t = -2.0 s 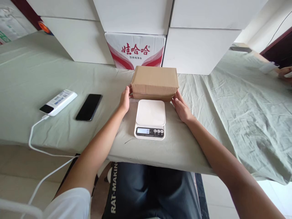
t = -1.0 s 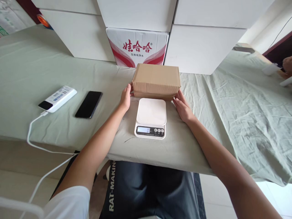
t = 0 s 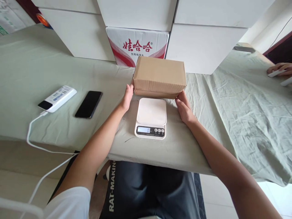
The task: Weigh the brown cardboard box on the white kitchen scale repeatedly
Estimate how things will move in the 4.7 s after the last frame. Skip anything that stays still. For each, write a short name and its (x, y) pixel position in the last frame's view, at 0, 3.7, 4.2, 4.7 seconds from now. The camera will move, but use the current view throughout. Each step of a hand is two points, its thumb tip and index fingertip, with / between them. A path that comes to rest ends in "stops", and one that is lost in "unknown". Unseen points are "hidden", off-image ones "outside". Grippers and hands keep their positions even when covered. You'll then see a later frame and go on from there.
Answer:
brown cardboard box: (160, 77) (164, 73) (159, 78) (159, 81)
left hand: (126, 82)/(141, 82) (134, 91)/(144, 80) (139, 88)/(141, 80) (144, 92)/(140, 85)
right hand: (178, 99)/(177, 84) (184, 94)/(182, 82) (176, 97)/(174, 85) (171, 98)/(172, 86)

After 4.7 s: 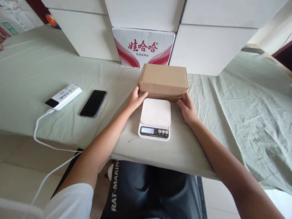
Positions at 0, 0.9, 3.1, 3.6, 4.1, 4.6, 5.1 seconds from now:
brown cardboard box: (163, 82) (169, 82) (164, 97) (169, 81) (166, 82) stops
left hand: (148, 92)/(144, 85) (131, 86)/(135, 87) unknown
right hand: (176, 99)/(177, 87) (185, 102)/(191, 91) (189, 101)/(194, 113) (196, 103)/(188, 97) unknown

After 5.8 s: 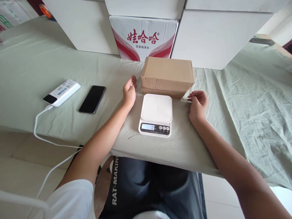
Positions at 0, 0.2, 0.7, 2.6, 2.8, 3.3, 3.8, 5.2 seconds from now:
brown cardboard box: (167, 77) (167, 77) (167, 77) (172, 70) (171, 80) (167, 94) (165, 96) (164, 95)
left hand: (137, 82)/(136, 76) (137, 85)/(136, 76) (140, 90)/(145, 81) (128, 79)/(132, 90) (124, 80)/(133, 88) (120, 96)/(126, 105) (121, 97)/(125, 102) unknown
right hand: (191, 99)/(192, 95) (191, 99)/(190, 95) (185, 95)/(186, 91) (197, 100)/(193, 95) (199, 101)/(197, 102) (204, 111)/(196, 97) (201, 108)/(193, 101) (198, 95)/(196, 102)

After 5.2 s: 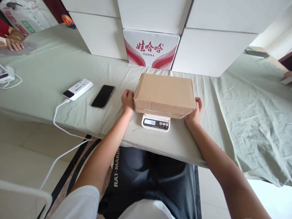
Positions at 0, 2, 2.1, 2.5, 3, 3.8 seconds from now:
brown cardboard box: (165, 96) (165, 78) (165, 78) (165, 78) (166, 73) (165, 78)
right hand: (194, 97)/(192, 103) (184, 87)/(183, 87) (185, 88)/(184, 87) (186, 86)/(182, 87) (185, 85)/(182, 86) (174, 118)/(180, 99)

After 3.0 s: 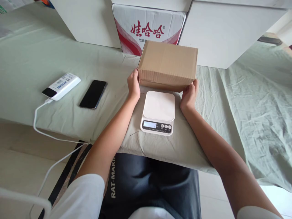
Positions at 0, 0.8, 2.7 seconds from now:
left hand: (134, 65)/(139, 73) (133, 66)/(140, 66) unknown
right hand: (191, 80)/(187, 80) (178, 120)/(185, 98) (191, 78)/(179, 77)

